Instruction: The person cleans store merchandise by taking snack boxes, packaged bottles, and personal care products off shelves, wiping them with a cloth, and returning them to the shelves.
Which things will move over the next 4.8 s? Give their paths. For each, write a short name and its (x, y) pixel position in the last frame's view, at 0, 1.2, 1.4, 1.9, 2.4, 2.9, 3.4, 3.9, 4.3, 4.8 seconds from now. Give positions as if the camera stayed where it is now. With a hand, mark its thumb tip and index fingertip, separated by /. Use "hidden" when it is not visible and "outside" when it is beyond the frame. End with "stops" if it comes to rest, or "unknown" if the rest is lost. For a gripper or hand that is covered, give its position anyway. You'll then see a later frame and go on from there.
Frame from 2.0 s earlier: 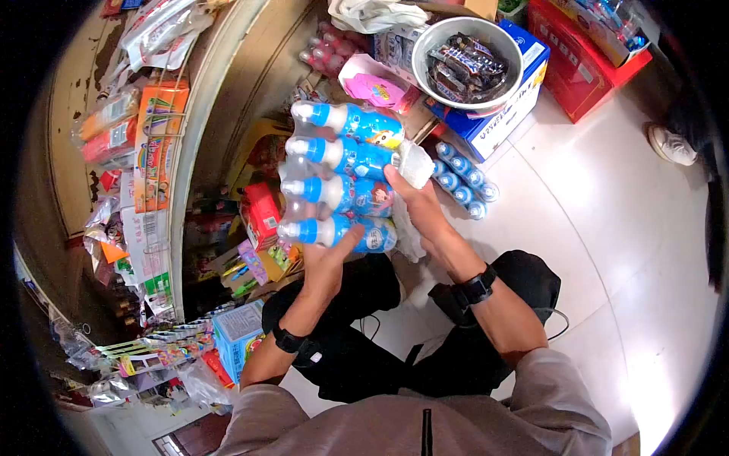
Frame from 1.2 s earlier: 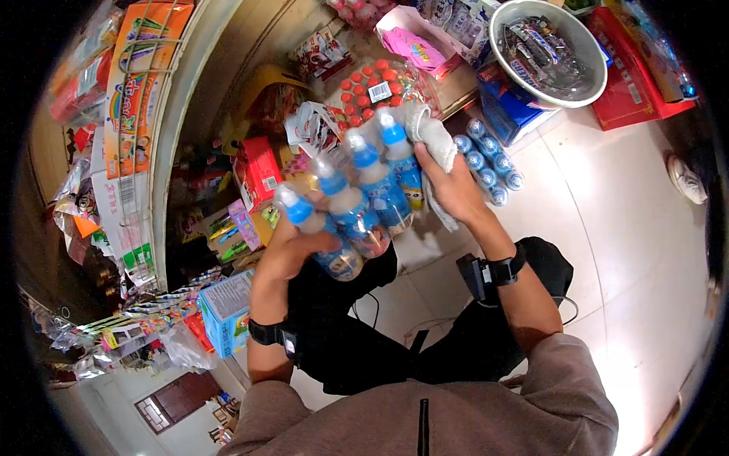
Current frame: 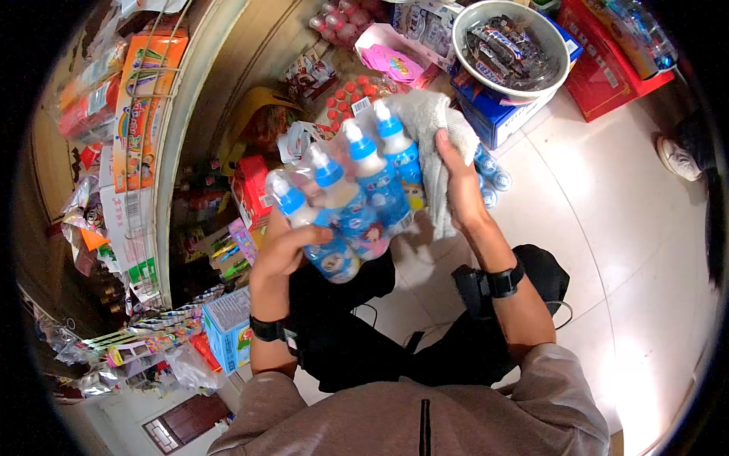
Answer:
shrink-wrapped four-pack of blue drink bottles: (351, 194) (342, 190) (334, 192) (348, 183) (354, 170) (364, 200) (396, 210) (379, 206) (391, 211) (388, 211)
white cleaning cloth: (440, 142) (293, 136) (288, 140) (254, 189) (268, 168) (294, 159) (342, 195) (304, 164) (332, 197) (325, 169)
left hand: (326, 235)/(323, 178) (286, 207)/(285, 171) (287, 203)/(283, 169) (239, 176)/(252, 168) (288, 176)/(276, 159) (277, 182)/(277, 163) (340, 214)/(339, 182) (282, 158)/(298, 153) (336, 201)/(332, 178) (309, 158)/(317, 156)
right hand: (442, 131)/(426, 125) (427, 133)/(397, 132) (374, 201)/(363, 163) (385, 183)/(382, 163) (386, 178)/(391, 153) (395, 205)/(392, 170) (420, 216)/(413, 176) (413, 205)/(408, 174) (411, 214)/(405, 177) (411, 221)/(408, 180)

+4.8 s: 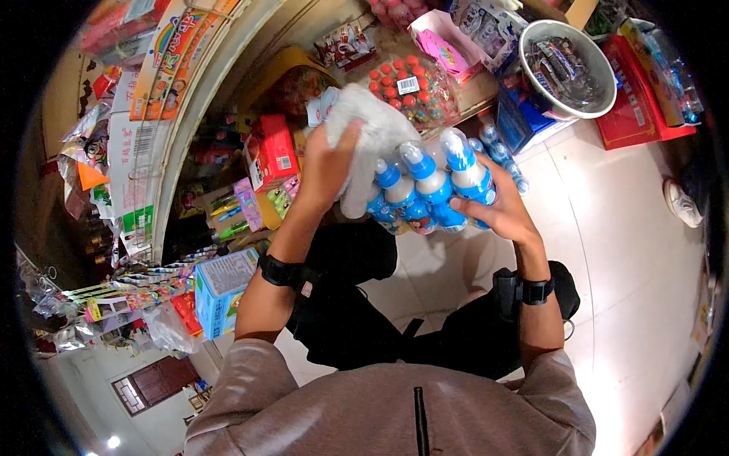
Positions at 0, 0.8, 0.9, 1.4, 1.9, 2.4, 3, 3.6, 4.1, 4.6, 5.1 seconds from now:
shrink-wrapped four-pack of blue drink bottles: (431, 192) (442, 176) (436, 174) (458, 202) (474, 232) (453, 186) (476, 195) stops
white cleaning cloth: (370, 137) (399, 148) (379, 146) (419, 171) (395, 159) (358, 151) (352, 150) (387, 184) (411, 183) (442, 172) (429, 200)
left hand: (357, 122)/(363, 122) (399, 159)/(392, 130) (372, 140)/(371, 125) (424, 158)/(412, 144) (373, 115)/(396, 114) (306, 105)/(335, 92) (296, 109)/(324, 95) (347, 142)/(379, 139) (355, 139)/(383, 135) (412, 161)/(411, 148) (376, 192)/(393, 163)
right hand: (455, 206)/(455, 164) (446, 207)/(444, 173) (444, 209)/(441, 174) (432, 225)/(436, 200) (454, 243)/(450, 214) (458, 217)/(467, 194) (478, 223)/(493, 212) (461, 214)/(464, 206) (429, 189)/(424, 176) (462, 185)/(459, 167) (462, 233)/(451, 182)

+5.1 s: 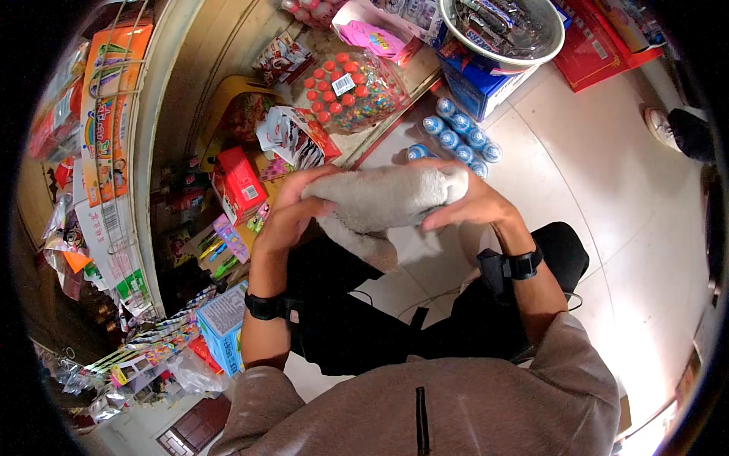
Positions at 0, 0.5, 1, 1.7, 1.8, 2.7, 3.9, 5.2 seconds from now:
shrink-wrapped four-pack of blue drink bottles: (418, 153) (418, 153) (460, 182) (415, 189) (350, 128) (298, 56) (316, 33) (316, 33)
shrink-wrapped four-pack of blue drink bottles: (456, 146) (456, 146) (456, 146) (456, 146) (456, 146) (456, 146) (452, 170) (286, 63)
white cleaning cloth: (382, 203) (421, 254) (437, 273) (479, 231) (475, 227) (477, 228) (475, 231) (462, 225)
left hand: (325, 209)/(337, 173) (389, 193)/(400, 170) (438, 183)/(452, 166) (346, 187)/(366, 166) (287, 160)/(293, 138) (291, 62)/(285, 54) (419, 162)/(431, 157) (262, 71)/(258, 65)
right hand: (423, 230)/(400, 177) (446, 256)/(429, 245) (450, 271)/(446, 261) (436, 266)/(430, 254) (438, 265)/(434, 255) (437, 256)/(433, 251) (433, 265)/(431, 261) (421, 260)/(421, 255)

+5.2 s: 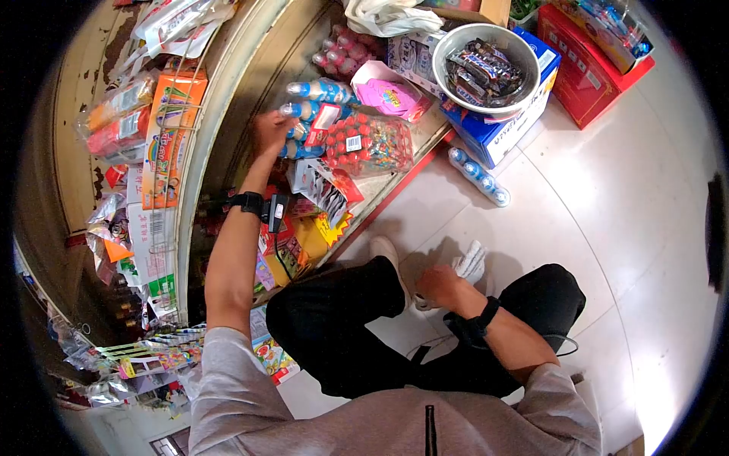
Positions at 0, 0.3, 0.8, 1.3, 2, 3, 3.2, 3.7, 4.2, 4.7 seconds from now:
shrink-wrapped four-pack of blue drink bottles: (316, 116) (331, 111) (341, 107) stops
shrink-wrapped four-pack of blue drink bottles: (480, 177) (480, 177) (480, 177) (480, 177) (488, 185) (304, 112) (321, 121) (319, 129) (345, 115) (335, 129)
clear jar of red lollipops: (369, 144) (369, 144) (376, 143) (385, 151) (374, 152) stops
left hand: (296, 120)/(293, 115) (319, 124)/(315, 117) (360, 155)/(355, 109) (381, 165)/(358, 114) (478, 181)/(485, 178) (288, 127)/(277, 117) (306, 126)/(298, 118) (300, 134)/(292, 126) (339, 129)/(335, 124) (292, 221)/(296, 203)

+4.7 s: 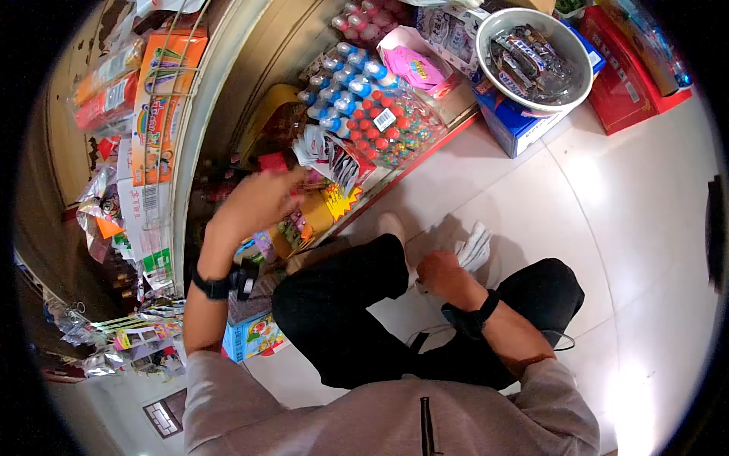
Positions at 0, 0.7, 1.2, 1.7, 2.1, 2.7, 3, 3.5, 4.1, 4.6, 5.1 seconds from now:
white cleaning cloth: (473, 249) (505, 256) (459, 319) (413, 382) outside hidden hidden hidden hidden hidden hidden
left hand: (300, 199)/(305, 178) (434, 259)/(442, 237) (431, 290)/(446, 273) (392, 332)/(393, 335) outside unknown
right hand: (425, 277)/(428, 276) (453, 269)/(454, 269) (405, 333)/(410, 320) (382, 382)/(380, 368) outside unknown

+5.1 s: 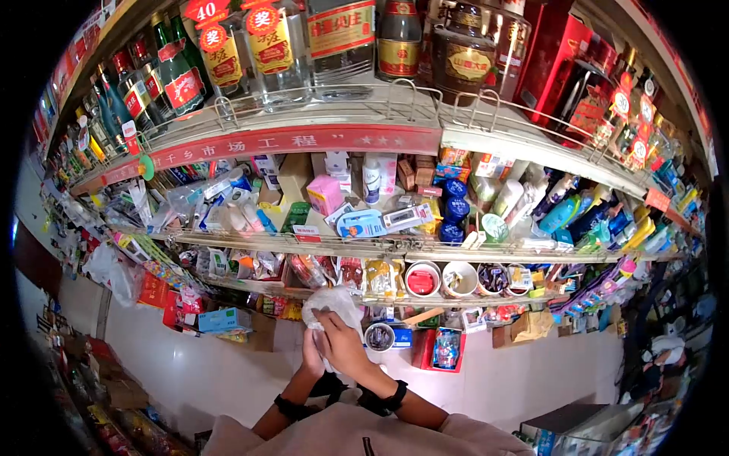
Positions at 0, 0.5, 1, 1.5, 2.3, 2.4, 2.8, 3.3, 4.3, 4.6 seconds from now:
white cleaning cloth: (330, 310) (337, 366) (350, 454) (419, 447) (517, 411) (515, 404) hidden hidden hidden hidden
left hand: (308, 325)/(322, 315) (312, 370)/(335, 358) (326, 448)/(344, 435) outside/(409, 449) unknown
right hand: (322, 333)/(317, 314) (339, 381)/(334, 363) outside outside (514, 437)/(509, 424) (514, 429)/(509, 415) (524, 365)/(519, 359) (573, 286)/(574, 278) (565, 249)/(570, 243) (570, 249)/(574, 239)

